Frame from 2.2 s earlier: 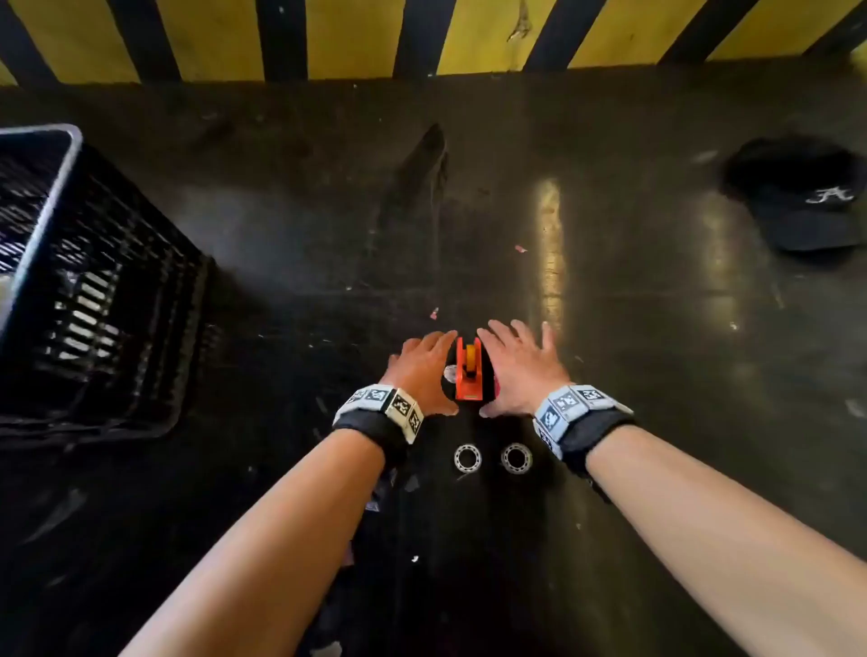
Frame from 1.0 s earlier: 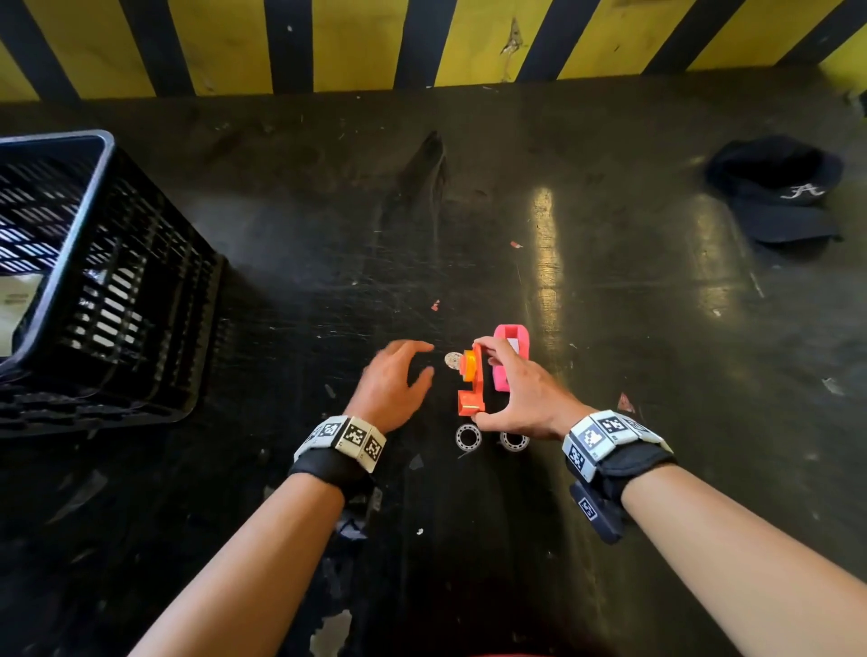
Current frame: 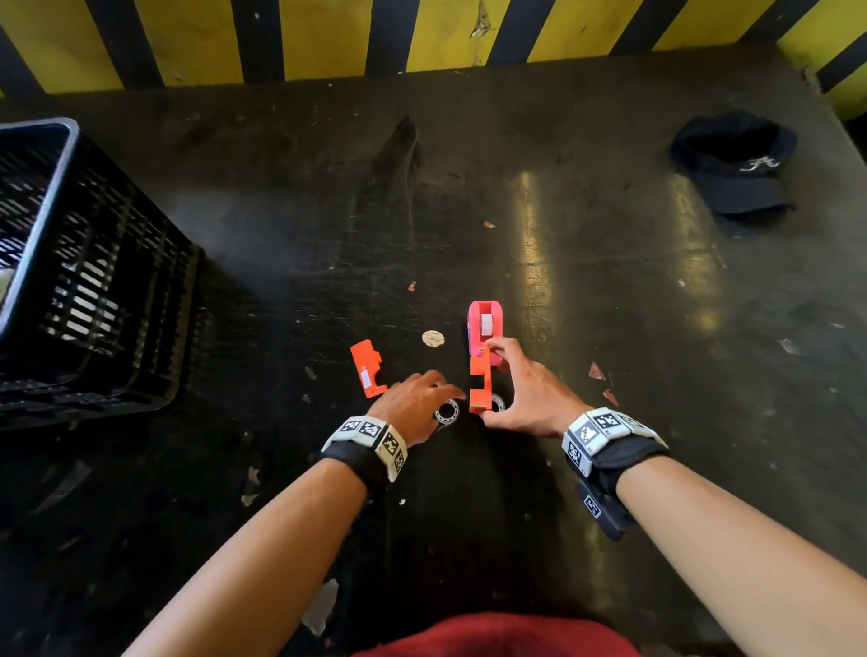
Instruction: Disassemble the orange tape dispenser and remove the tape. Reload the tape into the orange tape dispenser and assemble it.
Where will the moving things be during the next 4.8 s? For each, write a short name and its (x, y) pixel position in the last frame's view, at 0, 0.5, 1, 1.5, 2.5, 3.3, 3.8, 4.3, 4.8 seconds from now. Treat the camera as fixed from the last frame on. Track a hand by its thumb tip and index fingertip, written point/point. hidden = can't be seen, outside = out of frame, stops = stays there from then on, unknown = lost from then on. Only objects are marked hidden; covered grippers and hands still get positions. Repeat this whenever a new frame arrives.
orange tape dispenser main half: (481, 379) (468, 389) (453, 380) (455, 363) (471, 352) (465, 351) stops
orange tape dispenser side cover: (367, 367) (367, 367) (367, 367) (369, 366) (447, 344) (449, 350) (443, 359) (453, 359) (450, 356)
white tape roll with spoked core: (446, 412) (452, 367) (451, 356) (453, 344) (468, 331) (463, 331) (454, 341) (464, 339) (463, 337)
left hand: (436, 417)/(463, 389) (448, 377)/(452, 353) (448, 367)/(447, 338) (383, 365)/(371, 324) (454, 370)/(449, 317) (450, 324)/(452, 299) (457, 337)/(459, 330) (464, 360)/(466, 355) (468, 349)/(462, 302)
right hand: (481, 417)/(487, 343) (466, 419)/(470, 348) (452, 406)/(451, 343) (453, 387)/(454, 332) (466, 366)/(463, 323) (466, 370)/(468, 310) (453, 382)/(461, 314) (461, 376)/(473, 319) (465, 376)/(473, 318)

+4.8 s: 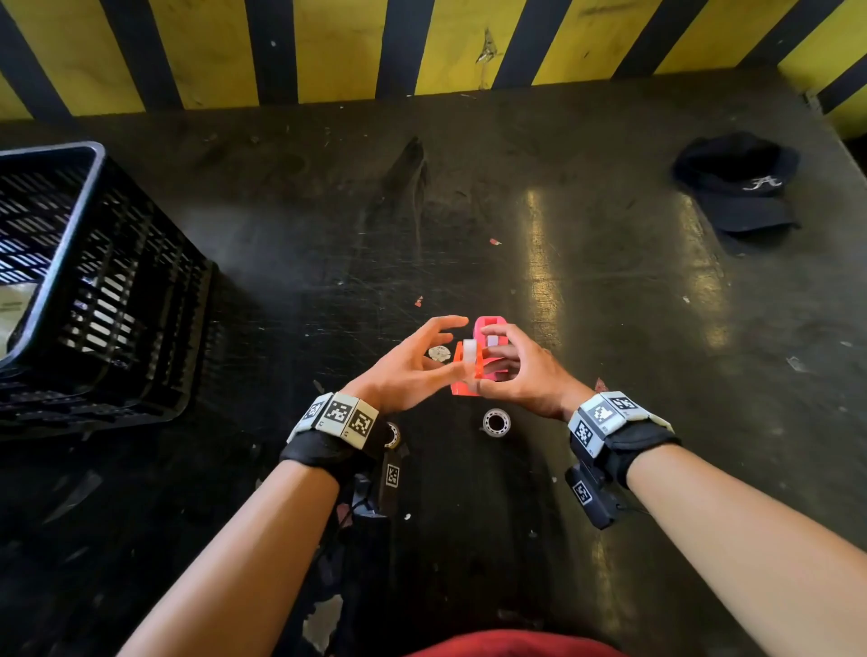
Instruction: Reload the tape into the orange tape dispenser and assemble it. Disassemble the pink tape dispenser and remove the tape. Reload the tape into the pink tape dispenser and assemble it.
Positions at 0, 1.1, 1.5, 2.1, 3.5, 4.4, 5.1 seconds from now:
orange tape dispenser main half: (470, 371) (448, 332) (445, 336) (453, 336) stops
orange tape dispenser side cover: (457, 371) (435, 336) (434, 342) hidden (437, 333) stops
white tape roll with spoked core: (469, 352) (445, 328) (442, 334) hidden (443, 330) stops
white tape roll with spoked core: (496, 423) (496, 423) (496, 423) (496, 423) (496, 423) (496, 423) (490, 390)
white tape roll with spoked core: (492, 339) hidden hidden (492, 334) (461, 362) (451, 420) (445, 422)
small clear plastic spindle: hidden hidden hidden hidden (472, 365) (506, 387) (516, 395)
left hand: (474, 365)/(468, 318) (447, 375)/(441, 288) (441, 380)/(436, 302) (467, 348)/(466, 305) (461, 379)/(464, 348) (455, 435)/(451, 399) (492, 391)/(490, 375)
right hand: (471, 391)/(479, 334) (452, 369)/(455, 307) (468, 375)/(467, 300) (492, 382)/(493, 311) (468, 370)/(471, 360) (510, 394)/(517, 393) (522, 399)/(526, 398)

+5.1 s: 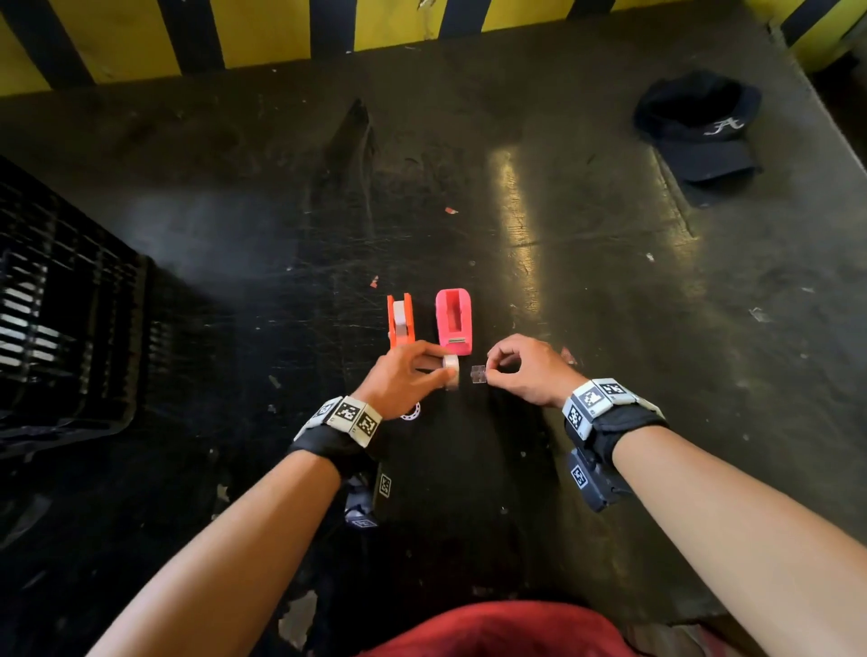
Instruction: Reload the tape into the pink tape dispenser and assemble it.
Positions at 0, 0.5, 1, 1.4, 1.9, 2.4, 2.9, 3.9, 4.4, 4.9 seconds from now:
pink tape dispenser: (454, 321) (454, 321) (454, 321) (453, 322) (450, 339) (450, 345) (444, 346) stops
white tape roll with spoked core: (451, 371) (440, 366) (439, 365) (422, 335) (442, 324) (448, 333) (443, 333) stops
small clear plastic spindle: (478, 374) (449, 364) hidden hidden hidden hidden hidden hidden hidden hidden
left hand: (452, 372)/(450, 355) (439, 379)/(439, 350) (441, 376)/(439, 350) (420, 346)/(419, 321) (439, 334)/(440, 310) (443, 346)/(444, 318) (444, 335)/(434, 302) (435, 330)/(431, 328) (432, 381)/(430, 375) (427, 389)/(440, 385)
right hand: (485, 377)/(489, 375) (443, 372)/(447, 366) (459, 359)/(462, 353) (457, 369)/(458, 285) (457, 384)/(449, 300) (455, 391)/(448, 303) (449, 389)/(445, 308) (442, 388)/(439, 319) (435, 395)/(437, 332) (436, 393)/(440, 327)

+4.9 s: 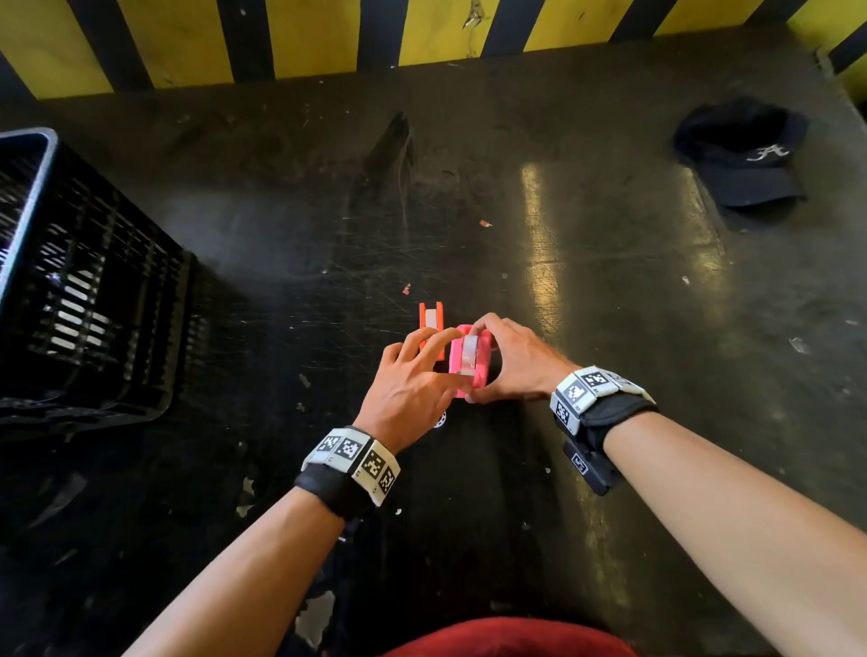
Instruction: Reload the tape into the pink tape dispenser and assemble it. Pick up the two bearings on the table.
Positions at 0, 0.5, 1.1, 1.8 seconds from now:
pink tape dispenser: (470, 360) (478, 327) stops
yellow tape roll: hidden (376, 432) (376, 432) (357, 388)
white tape roll with spoked core: (470, 348) (481, 318) (474, 321) (474, 321)
white tape roll with spoked core: (436, 417) (436, 417) (436, 417) (411, 388)
left hand: (457, 398)/(469, 395) (397, 374)/(412, 373) (396, 397)/(394, 376) (367, 400)/(362, 374)
right hand: (465, 402)/(472, 337) (482, 367)/(483, 292) (420, 389)/(425, 361) (410, 397)/(397, 383)

